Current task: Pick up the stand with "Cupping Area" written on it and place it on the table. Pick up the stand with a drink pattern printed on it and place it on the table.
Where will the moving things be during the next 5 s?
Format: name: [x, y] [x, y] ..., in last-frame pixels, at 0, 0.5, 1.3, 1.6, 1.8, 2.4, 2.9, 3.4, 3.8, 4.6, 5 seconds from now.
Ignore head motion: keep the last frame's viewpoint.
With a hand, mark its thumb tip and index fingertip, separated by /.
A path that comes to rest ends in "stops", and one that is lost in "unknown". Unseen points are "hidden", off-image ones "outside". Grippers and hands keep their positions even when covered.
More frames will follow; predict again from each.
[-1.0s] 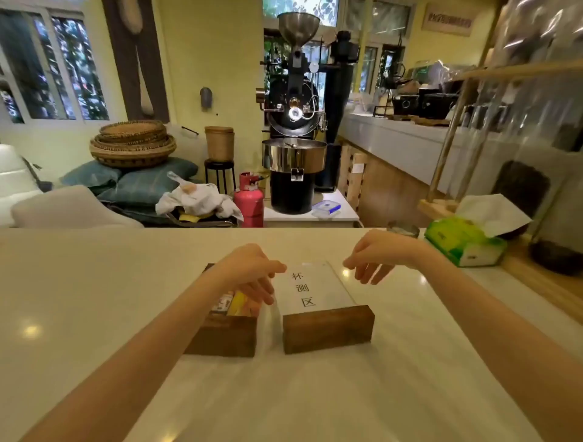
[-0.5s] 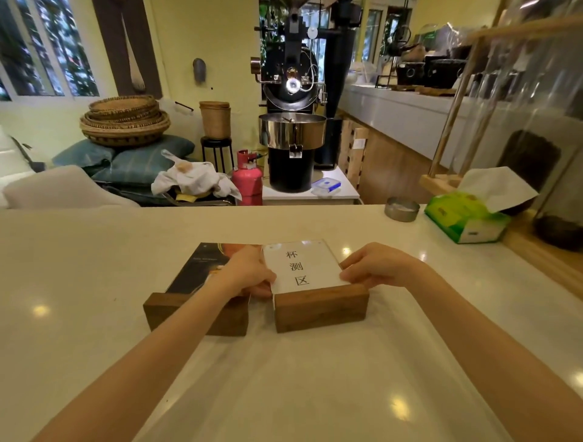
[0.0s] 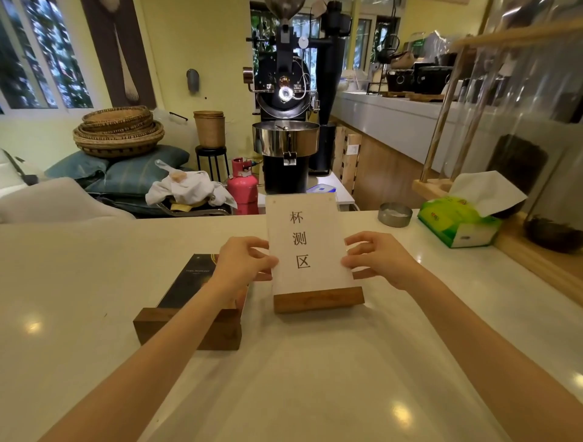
white Cupping Area sign with wooden base: [309, 253] [309, 240] [311, 242] [311, 242] [311, 242] [311, 242] [311, 242] [311, 242] [311, 242] [314, 241] [321, 244]
drink and cartoon print sign with wooden base: [195, 293] [195, 293] [195, 293] [195, 293] [189, 300] [178, 282] [159, 268] [150, 288] [153, 288] [183, 274] [217, 256]
left hand: [277, 259]/[272, 247] [276, 250]/[272, 238] [229, 244]/[235, 254] [169, 269]/[175, 274] [164, 286]/[165, 293] [158, 291]/[162, 283] [145, 290]/[143, 278] [141, 306]/[138, 294] [144, 307]/[141, 284] [164, 295]/[164, 283] [202, 282]/[202, 274]
right hand: [339, 260]/[340, 244] [340, 254]/[345, 239] [313, 281]/[315, 283] [246, 289]/[252, 295] [240, 288]/[242, 298] [226, 282]/[232, 272] [223, 270]/[227, 256] [223, 286]/[224, 273] [230, 288]/[238, 267] [333, 262]/[347, 243] [353, 268]/[353, 258]

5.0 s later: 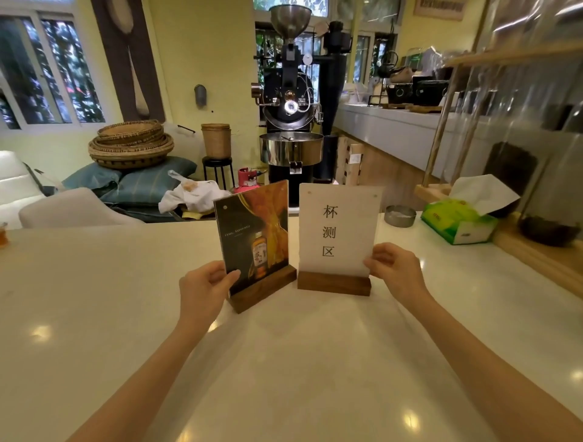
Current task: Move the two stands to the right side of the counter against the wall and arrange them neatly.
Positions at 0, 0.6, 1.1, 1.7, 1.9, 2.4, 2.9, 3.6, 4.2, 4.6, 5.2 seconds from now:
white Cupping Area sign with wooden base: [338, 239] [423, 233] [507, 229] [576, 229] outside [582, 228] outside outside outside outside outside
drink and cartoon print sign with wooden base: [256, 244] [350, 228] [452, 221] [520, 224] [525, 225] [525, 224] [526, 229] [531, 231] stops
left hand: [237, 271]/[235, 265] [349, 253]/[350, 251] [458, 253]/[454, 249] [537, 261]/[517, 240] [543, 262]/[524, 243] [549, 261]/[528, 251] [524, 290]/[493, 256] [534, 293]/[502, 264] [537, 297]/[505, 267] [537, 297]/[506, 265] [543, 296]/[508, 265]
right hand: [366, 260]/[366, 251] [443, 262]/[449, 259] [517, 263]/[524, 265] [571, 265]/[579, 263] [574, 265]/outside [573, 265]/[580, 260] [557, 233]/[555, 222] [565, 235]/[553, 233] [569, 239]/[559, 236] [570, 245]/[568, 233] outside/[575, 256]

